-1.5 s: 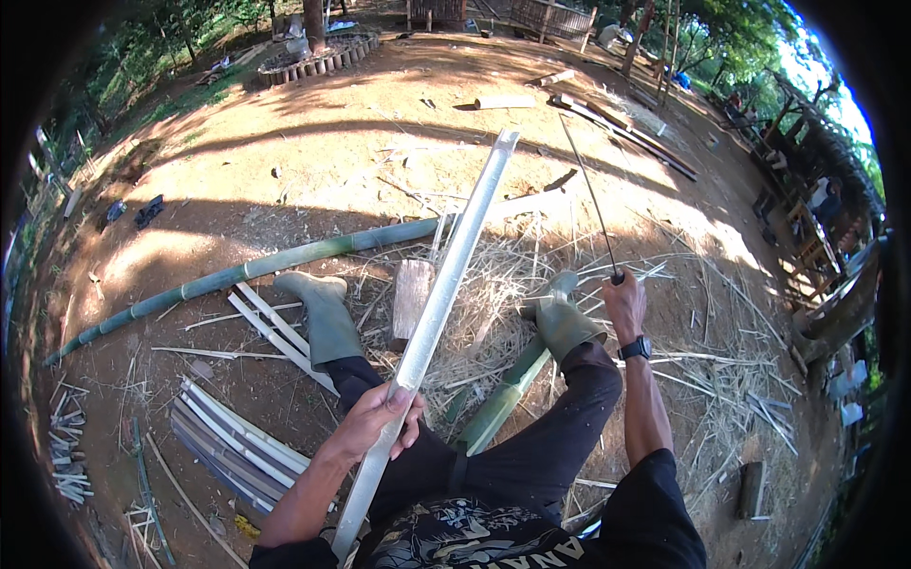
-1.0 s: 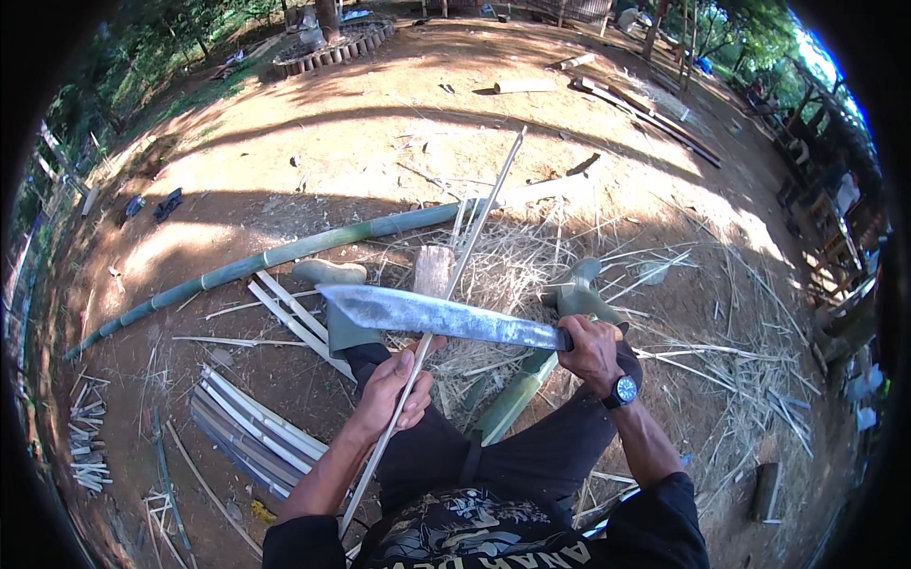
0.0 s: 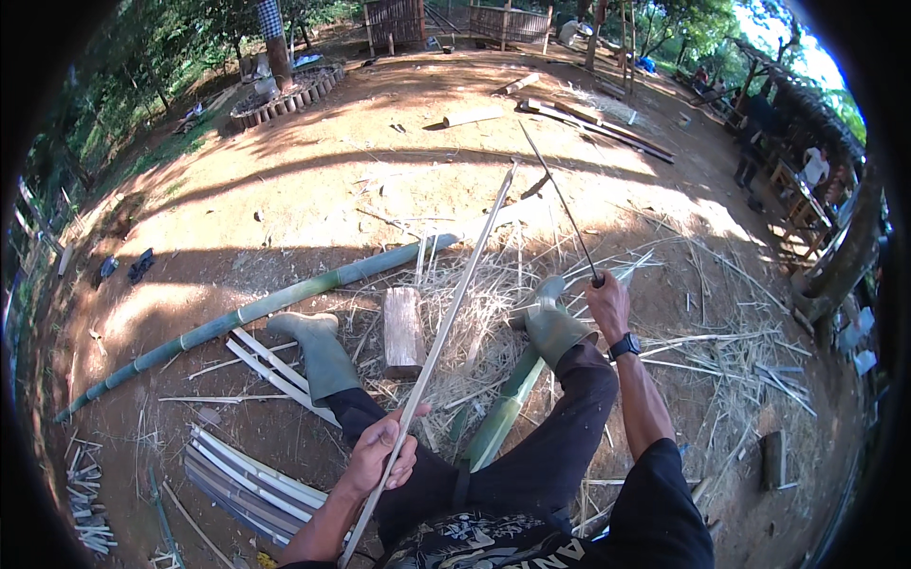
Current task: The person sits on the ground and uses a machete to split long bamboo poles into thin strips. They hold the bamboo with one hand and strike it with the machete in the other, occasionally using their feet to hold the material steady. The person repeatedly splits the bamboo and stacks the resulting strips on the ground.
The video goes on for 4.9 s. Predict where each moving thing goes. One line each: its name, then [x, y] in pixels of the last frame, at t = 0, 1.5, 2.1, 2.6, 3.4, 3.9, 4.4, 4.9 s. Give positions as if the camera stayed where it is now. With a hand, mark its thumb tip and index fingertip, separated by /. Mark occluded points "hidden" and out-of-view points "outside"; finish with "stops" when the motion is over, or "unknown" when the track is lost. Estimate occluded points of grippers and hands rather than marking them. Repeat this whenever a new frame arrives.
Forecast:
machete: [564, 203] [439, 311] [463, 274] [470, 267] [508, 197] [557, 204] [611, 206] [605, 220]
bamboo strip with dark outer skin: [431, 356] [403, 363] [417, 362] [430, 361] [438, 354] [485, 330] [504, 339] [510, 339]
left hand: [389, 419]/[424, 406] [408, 394]/[414, 380] [414, 407]/[421, 398] [418, 421]/[424, 406] [435, 379]/[434, 389] [433, 422]/[432, 428] [403, 441]/[399, 467] [413, 443]/[421, 490]
right hand: [588, 290]/[594, 289] [536, 341]/[537, 328] [549, 318]/[554, 309] [562, 300]/[568, 296] [496, 290]/[500, 290] [511, 286]/[515, 294] [560, 269]/[552, 280] [556, 257]/[557, 260]

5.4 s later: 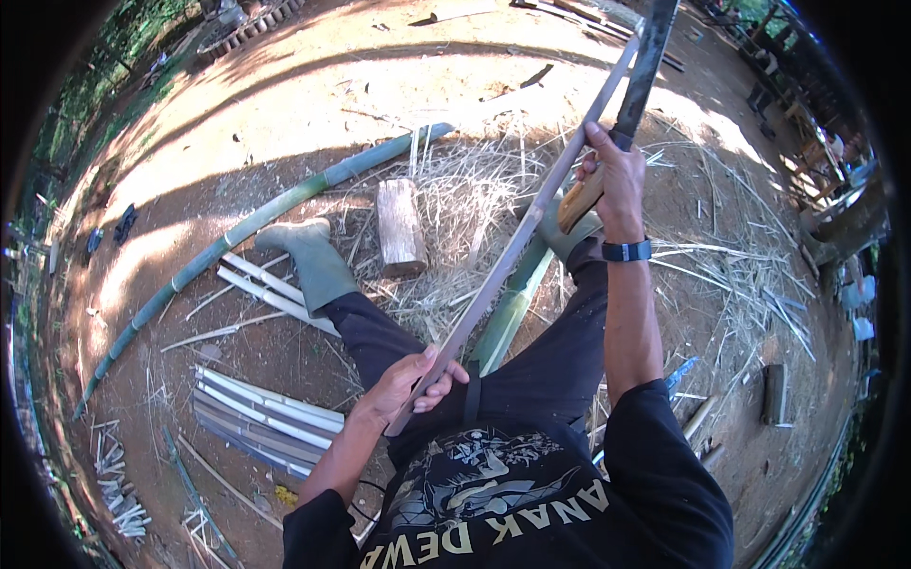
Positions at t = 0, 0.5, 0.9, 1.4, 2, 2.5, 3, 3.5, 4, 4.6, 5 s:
machete: [636, 97] [637, 93] [624, 90] [632, 110] [564, 168] [481, 175] [522, 121] [580, 115] [537, 132] [490, 159] [443, 208]
bamboo strip with dark outer skin: [524, 235] [516, 248] [524, 231] [518, 246] [361, 241] [344, 56] [342, 100] [391, 191] [411, 207] stops
left hand: [428, 340]/[464, 377] [431, 345]/[467, 343] [454, 358]/[465, 333] [436, 381]/[447, 318] [301, 286]/[309, 234] [448, 197]/[405, 155] [355, 200]/[342, 184] [348, 325]/[338, 304] [347, 353]/[336, 327] [353, 343]/[345, 316] [363, 331]/[356, 308]
right hand: [591, 126]/[588, 130] [596, 120]/[589, 127] [588, 127]/[582, 131] [592, 147]/[589, 150] [531, 211]/[527, 204] [451, 246]/[448, 253] [508, 214]/[497, 218] [587, 202]/[575, 219] [559, 204]/[560, 229] [534, 238]/[541, 262] [507, 271]/[521, 291]

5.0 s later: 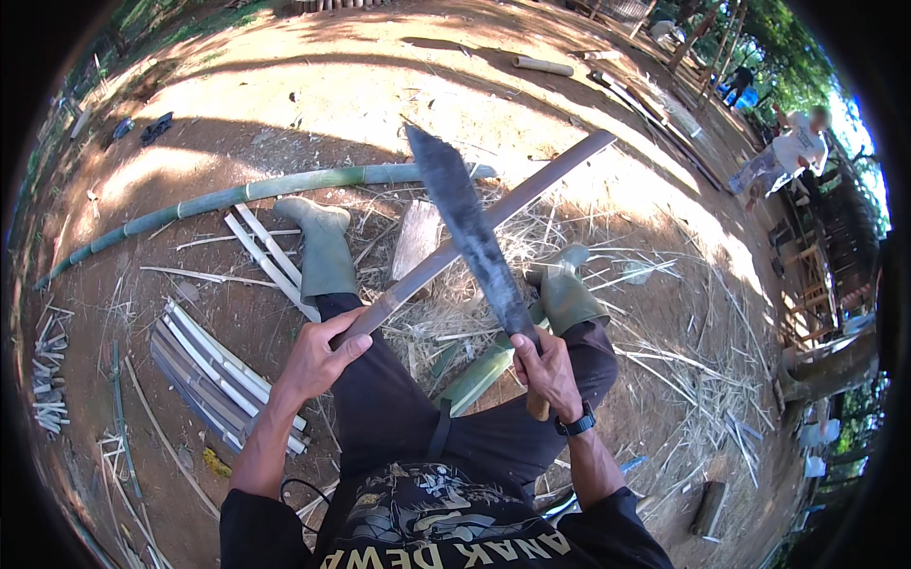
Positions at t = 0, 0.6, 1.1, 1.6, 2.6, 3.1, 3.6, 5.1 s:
machete: [481, 253] [457, 268] [510, 255] [463, 290] [506, 231] [585, 218] [551, 268] [587, 273]
bamboo strip with dark outer skin: [455, 246] [446, 255] [428, 288] [434, 289] [451, 319] [513, 297] [495, 281] [305, 280]
left hand: [372, 340]/[367, 314] [390, 344]/[382, 311] [385, 368]/[397, 347] [390, 366]/[406, 339] [424, 374]/[436, 372] [378, 413]/[375, 425] [363, 375]/[351, 392] [292, 387]/[312, 403]
right hand: [520, 331]/[522, 352] [500, 343]/[504, 361] [523, 333]/[524, 356] [506, 353]/[511, 374] [501, 306]/[503, 320] [567, 260]/[560, 273] [568, 324]/[564, 350] [584, 322]/[572, 340]

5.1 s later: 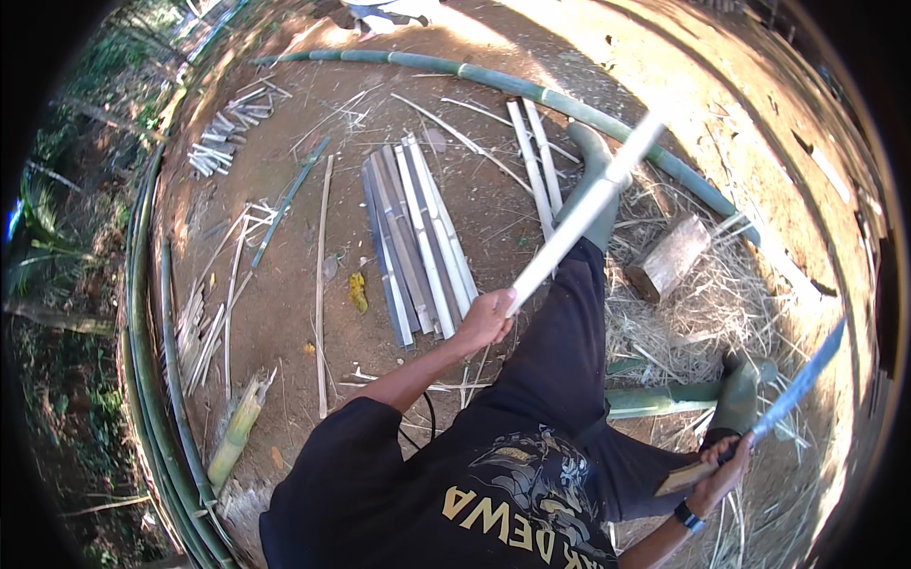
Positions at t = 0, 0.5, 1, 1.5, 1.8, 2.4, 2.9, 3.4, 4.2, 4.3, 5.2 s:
machete: [786, 401] [763, 487] [755, 488] [751, 492] [753, 491] [747, 486] [746, 484] [745, 486] [694, 291] [694, 286] [669, 176]
bamboo strip with dark outer skin: [587, 211] [413, 218] [426, 235] stops
pale rough bamboo strip: [532, 168] [532, 168] [532, 168] [532, 168] [545, 181] [508, 156] [464, 69] [546, 132] [576, 113] stops
left hand: [511, 291]/[513, 315] [425, 279]/[432, 288] [460, 301]/[458, 301] [555, 280]/[542, 274] [561, 282]/[549, 279] [494, 197]/[492, 194] [391, 83]/[395, 83] outside unknown
right hand: [753, 437]/[734, 442] [752, 486]/[739, 491] [745, 489]/[735, 492] [744, 492]/[734, 499] [743, 494]/[730, 496] [738, 491]/[732, 489] [735, 486]/[731, 480] [733, 486]/[730, 481] [657, 363]/[655, 366] [656, 362]/[656, 364] [663, 307]/[670, 314]

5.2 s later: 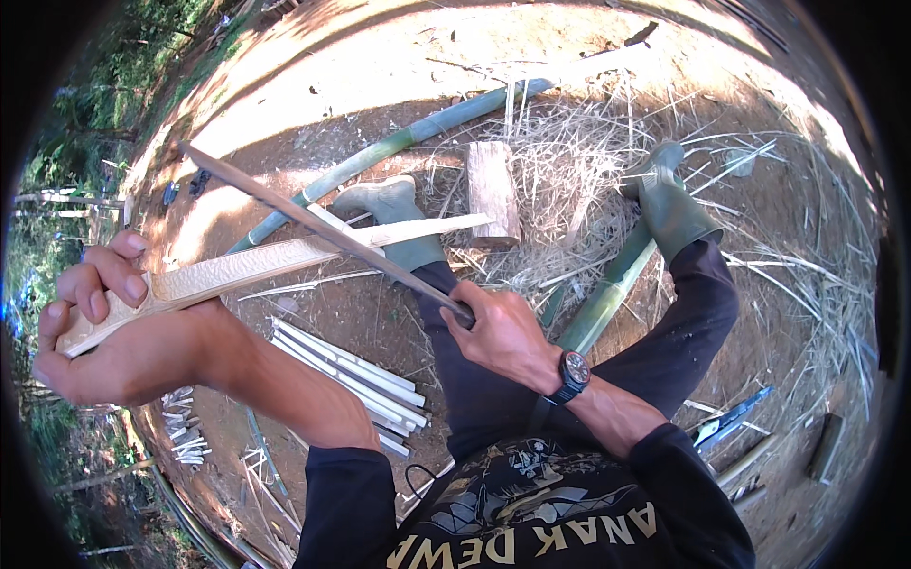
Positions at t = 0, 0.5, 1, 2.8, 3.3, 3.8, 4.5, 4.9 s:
machete: [335, 236] [355, 228] [443, 228] [427, 214] [464, 220] [500, 232] [344, 283] [350, 285]
pale rough bamboo strip: [278, 259] [279, 262] [283, 250] hidden hidden [272, 248] [318, 324] [316, 342]
left hand: [52, 349]/[69, 296] [56, 346]/[69, 305] [53, 306]/[71, 276] unknown
right hand: [450, 311]/[463, 306] [465, 302]/[478, 298] [501, 292]/[509, 291] [496, 276]/[502, 276] [516, 275]/[519, 273] [528, 280]/[533, 278] [464, 321]/[471, 311] [472, 321]/[481, 312]

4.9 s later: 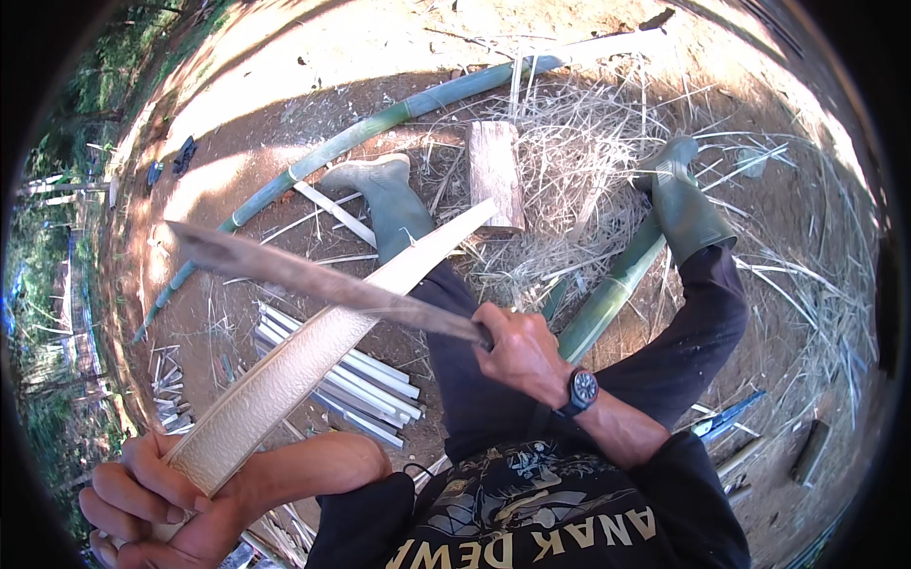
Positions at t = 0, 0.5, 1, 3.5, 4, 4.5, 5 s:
machete: [342, 289] [429, 231] [439, 229] [478, 215] [436, 220] [512, 212] [466, 192]
pale rough bamboo strip: [306, 353] [306, 342] [303, 333] hidden hidden [276, 254] [238, 344]
left hand: [113, 563]/[146, 536] [103, 546]/[134, 528] [98, 532]/[131, 519] unknown
right hand: [477, 330]/[488, 320] [509, 300]/[518, 296] [518, 291]/[526, 286] [542, 267]/[547, 264] [517, 279]/[522, 275] [552, 268]/[558, 269] [529, 305]/[543, 301]

